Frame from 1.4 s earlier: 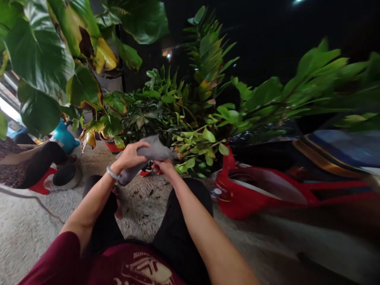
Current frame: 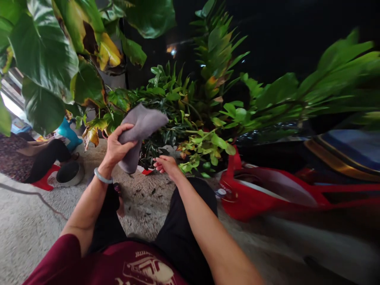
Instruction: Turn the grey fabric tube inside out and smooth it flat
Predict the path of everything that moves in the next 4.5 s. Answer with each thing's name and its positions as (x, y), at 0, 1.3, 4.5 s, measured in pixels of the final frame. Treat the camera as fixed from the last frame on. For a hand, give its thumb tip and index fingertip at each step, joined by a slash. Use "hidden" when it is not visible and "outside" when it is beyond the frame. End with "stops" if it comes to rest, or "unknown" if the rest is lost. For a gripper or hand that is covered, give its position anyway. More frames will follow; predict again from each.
grey folded fabric cloth: (137, 133) (119, 149) (154, 174)
left hand: (135, 143)/(134, 130) (120, 144)/(116, 136) (152, 189)/(145, 158)

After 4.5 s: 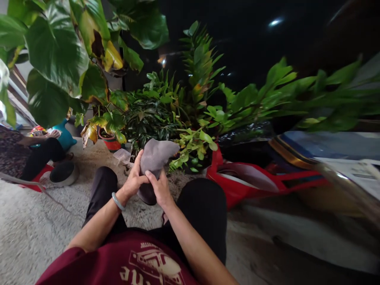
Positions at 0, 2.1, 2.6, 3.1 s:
grey folded fabric cloth: (152, 165) (125, 136) (150, 132) (167, 127)

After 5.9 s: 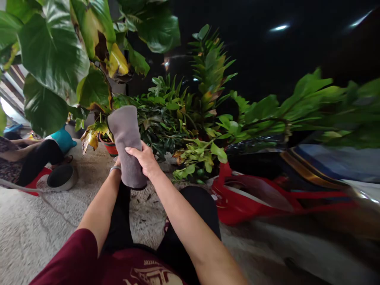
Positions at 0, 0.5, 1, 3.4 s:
grey folded fabric cloth: (129, 146) (141, 156) (157, 156) (143, 188)
right hand: (127, 152)/(129, 148) (137, 161)/(138, 157) (153, 160)/(153, 158) (138, 170)/(139, 171)

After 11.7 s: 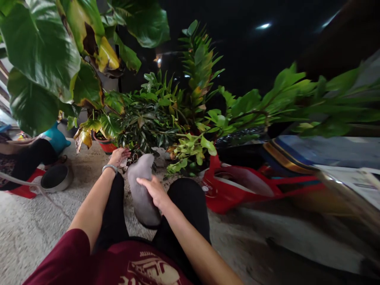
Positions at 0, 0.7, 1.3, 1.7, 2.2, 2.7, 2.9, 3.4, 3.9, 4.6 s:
grey folded fabric cloth: (143, 190) (145, 188) (130, 197) (108, 144) (112, 150) (124, 163) (135, 148) (156, 137) (152, 140) (119, 148)
left hand: (127, 148)/(127, 149) (142, 186)/(139, 174) (134, 191)/(131, 181) (109, 142)/(103, 137) (113, 147)/(108, 141) (127, 162)/(122, 154) (137, 147)/(132, 139) (158, 141)/(154, 126) (153, 144)/(150, 129) (122, 144)/(116, 138)
right hand: (136, 176)/(138, 176) (139, 188)/(139, 182) (148, 160)/(150, 159) (148, 147)/(152, 151) (151, 157)/(154, 161) (151, 158)/(154, 161) (150, 159)/(153, 161) (150, 160)/(154, 163) (149, 162)/(151, 164) (149, 161)/(150, 163)

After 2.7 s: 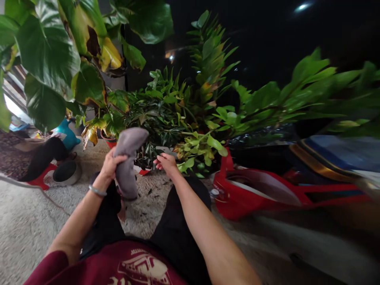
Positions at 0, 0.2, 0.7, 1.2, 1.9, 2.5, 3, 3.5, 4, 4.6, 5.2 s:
grey folded fabric cloth: (126, 161) (137, 146) (159, 136) (154, 138) (122, 146) (123, 162) (127, 147) (145, 137) (145, 145) (130, 140) (118, 142)
left hand: (128, 159)/(125, 152) (140, 145)/(135, 137) (161, 139)/(157, 124) (155, 143)/(153, 128) (125, 142)/(120, 137) (126, 154)/(122, 149) (129, 145)/(122, 137) (147, 142)/(140, 128) (143, 150)/(144, 135) (131, 145)/(128, 133) (120, 143)/(115, 137)

